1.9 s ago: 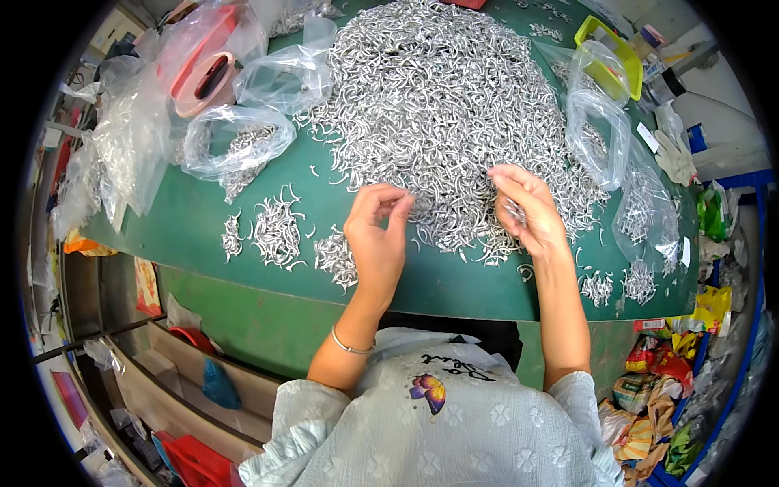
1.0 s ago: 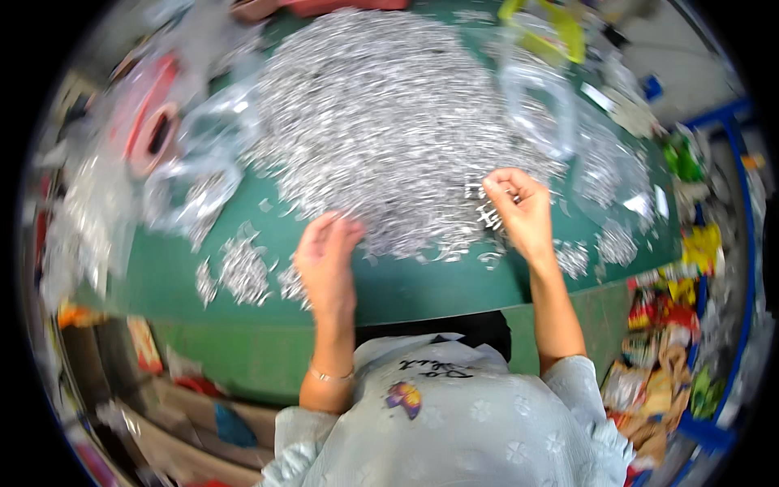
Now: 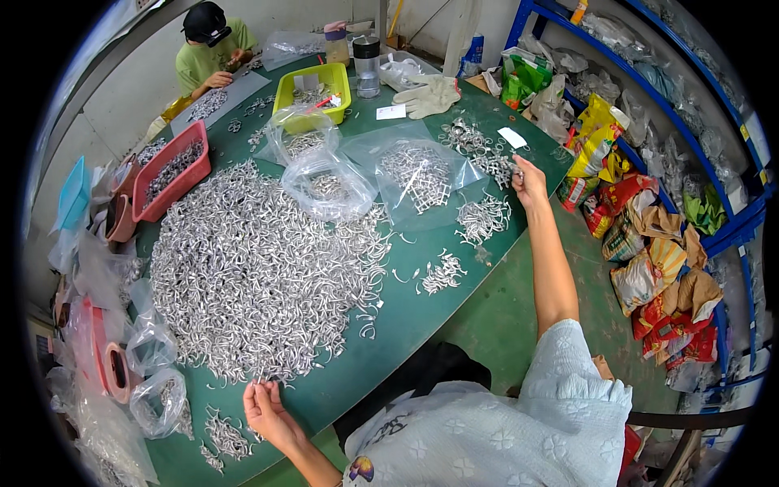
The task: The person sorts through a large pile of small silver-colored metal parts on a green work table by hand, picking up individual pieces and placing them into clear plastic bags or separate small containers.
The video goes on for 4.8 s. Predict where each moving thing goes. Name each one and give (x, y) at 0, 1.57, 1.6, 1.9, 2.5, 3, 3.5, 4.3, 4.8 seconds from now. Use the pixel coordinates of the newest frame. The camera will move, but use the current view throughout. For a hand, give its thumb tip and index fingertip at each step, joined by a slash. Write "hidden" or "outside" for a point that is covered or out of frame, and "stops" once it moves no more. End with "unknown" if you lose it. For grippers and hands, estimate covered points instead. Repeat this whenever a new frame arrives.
left hand: (255, 387)/(252, 379) (319, 375)/(311, 361) (313, 380)/(303, 367) (291, 388)/(271, 383) (292, 380)/(278, 377) (281, 374)/(263, 370) (307, 355)/(294, 347) (309, 352)/(295, 337) (315, 336)/(304, 330)
right hand: (515, 156)/(510, 155) (431, 175)/(432, 156) (429, 181)/(432, 158) (444, 189)/(445, 168) (377, 300)/(364, 286) (353, 338)/(341, 331) (316, 349)/(299, 332) (315, 322)/(313, 313) (316, 329)/(318, 322)

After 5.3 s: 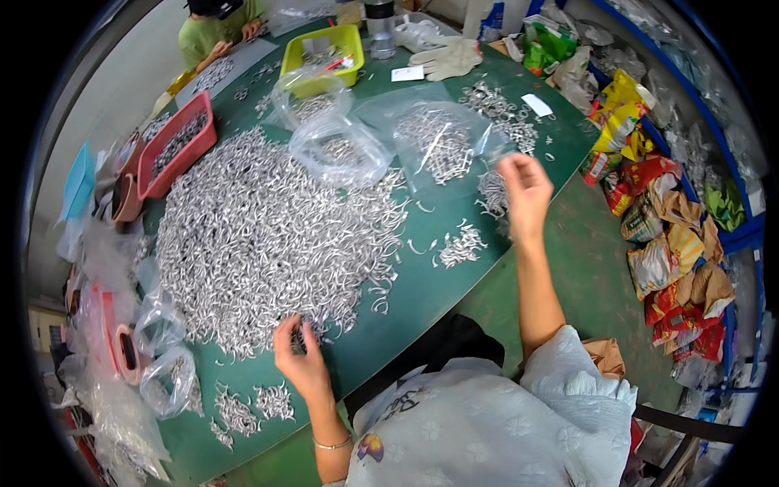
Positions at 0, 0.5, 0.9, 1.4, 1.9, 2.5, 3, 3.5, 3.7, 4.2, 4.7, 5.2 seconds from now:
small silver metal piece: (502, 159) (541, 153) hidden hidden hidden hidden hidden hidden hidden hidden hidden hidden
handful of curved silver metal parts: hidden hidden hidden hidden (190, 245) (190, 247) (193, 250) (195, 254) (194, 252) (195, 255) (210, 259) (263, 248)
left hand: (305, 326)/(297, 318) (303, 329)/(296, 321) (300, 327)/(295, 321) (203, 284)/(175, 270) (202, 259)/(172, 262) (206, 259)/(174, 258) (215, 265)/(174, 259) (217, 270)/(176, 260) (217, 268)/(181, 255) (214, 267)/(182, 249) (222, 277)/(197, 253) (255, 270)/(246, 241)
right hand: (500, 163)/(501, 161) (540, 150)/(538, 150) (535, 132)/(537, 128) (354, 180)/(346, 172) (212, 249)/(193, 203) (207, 255)/(190, 218) (213, 255)/(192, 220) (216, 257)/(192, 225) (214, 255)/(189, 224) (213, 262)/(188, 236) (227, 256)/(199, 245) (278, 250)/(266, 235)

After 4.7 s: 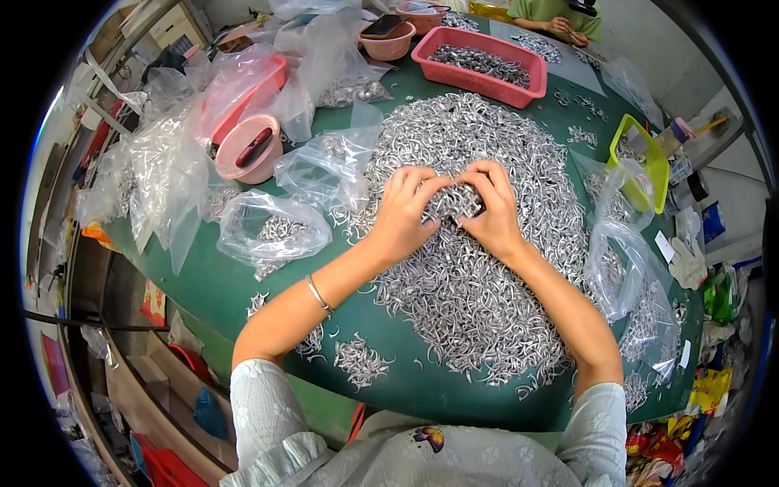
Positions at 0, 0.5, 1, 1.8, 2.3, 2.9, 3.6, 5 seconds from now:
handful of curved silver metal parts: (453, 202) (516, 265) hidden hidden hidden hidden hidden hidden
bunch of cross-shaped silver parts: hidden hidden hidden hidden hidden hidden (431, 311) (448, 321)
left hand: (433, 220)/(448, 183) (481, 263)/(513, 245) (485, 274)/(507, 238) (457, 293)/(461, 254) (445, 294)/(459, 269) (447, 320)/(454, 302) (446, 309)/(441, 302) (460, 320)/(468, 305)
right hand: (459, 213)/(459, 180) (511, 271)/(521, 254) (547, 306)/(539, 282) (561, 321)/(565, 320) (553, 313)/(549, 300) (502, 295)/(501, 288) (497, 250)/(501, 252) (527, 248)/(522, 244)

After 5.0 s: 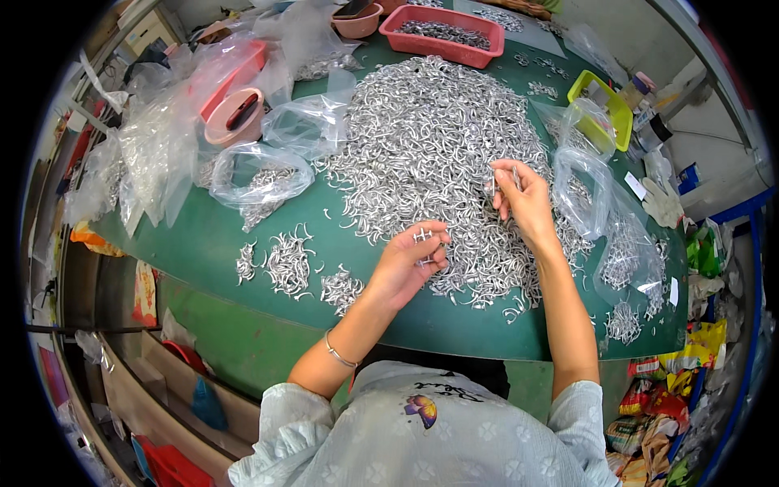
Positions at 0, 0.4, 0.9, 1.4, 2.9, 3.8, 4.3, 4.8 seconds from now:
bunch of cross-shaped silver parts: (426, 242) (406, 254) (403, 262) (407, 260) hidden hidden (474, 191) (606, 315)
cluster of chunky silver metal parts: hidden hidden hidden hidden hidden (652, 298) (665, 314) (644, 338)
left hand: (437, 238)/(444, 227) (405, 228)/(418, 225) (406, 237)/(415, 229) (411, 235)/(414, 223) (356, 139)/(345, 127) (364, 128)/(376, 116) (463, 195)/(480, 169) (623, 308)/(620, 314)
right hand: (492, 172)/(488, 171) (392, 144)/(392, 129) (404, 127)/(415, 117) (654, 257)/(655, 258) (665, 298)/(659, 292) (647, 291)/(650, 301) (661, 301)/(659, 301) (636, 326)/(638, 324)

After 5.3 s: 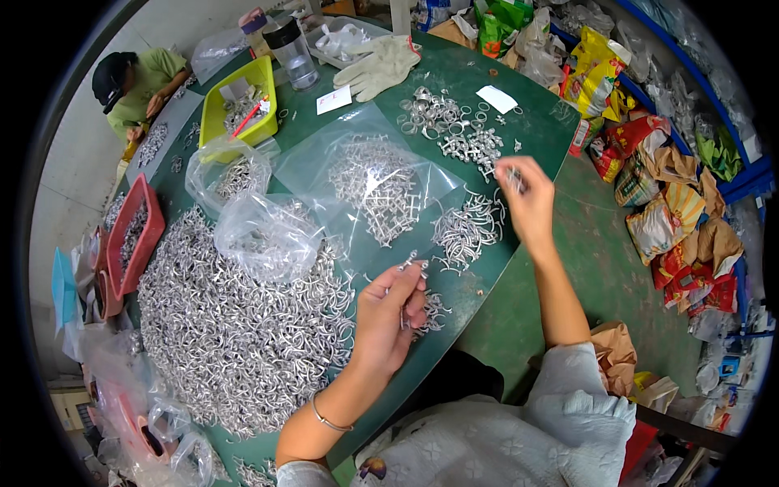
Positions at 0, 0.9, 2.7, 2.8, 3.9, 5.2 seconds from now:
bunch of cross-shaped silver parts: (405, 304) (393, 311) (389, 338) (390, 340) (402, 350) (396, 354)
cluster of chunky silver metal parts: (516, 179) (469, 272) (454, 306) (455, 308) (447, 308) (438, 311)
left hand: (414, 268)/(423, 273) (415, 291)/(428, 272) (415, 324)/(432, 296) (416, 325)/(433, 296) (430, 330)/(429, 295) (424, 335)/(424, 301)
right hand: (497, 172)/(498, 165) (482, 256)/(470, 257) (442, 334)/(450, 286) (442, 334)/(450, 286) (436, 339)/(434, 285) (436, 341)/(438, 289)

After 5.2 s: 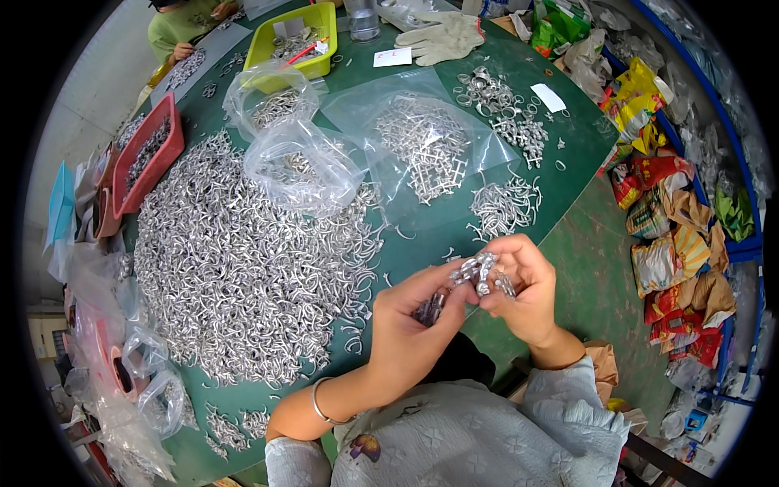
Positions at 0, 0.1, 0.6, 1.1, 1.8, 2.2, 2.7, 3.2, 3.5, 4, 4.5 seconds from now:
bunch of cross-shaped silver parts: (428, 309) (434, 310) (461, 295) (379, 336) (338, 392) (332, 393) (326, 395) (320, 396) (319, 397) (313, 397) (319, 402)
cluster of chunky silver metal parts: (480, 272) (479, 270) (494, 250) hidden hidden hidden hidden hidden hidden hidden hidden
left hand: (461, 293)/(468, 258) (461, 294)/(471, 258) (482, 286)/(488, 248) (401, 336)/(408, 304) (318, 370)/(329, 352) (314, 391)/(319, 379) (311, 397)/(309, 379) (312, 393)/(307, 367) (308, 388)/(313, 371) (328, 407)/(311, 376) (331, 408)/(321, 382)
right hand: (471, 302)/(483, 250) (465, 296)/(478, 249) (470, 261)/(473, 237) (527, 134)/(543, 133) (351, 334)/(343, 328) (300, 381)/(294, 379) (330, 340)/(326, 339) (321, 329)/(316, 329) (319, 339)/(315, 338) (339, 347)/(331, 345) (360, 328)/(354, 328)

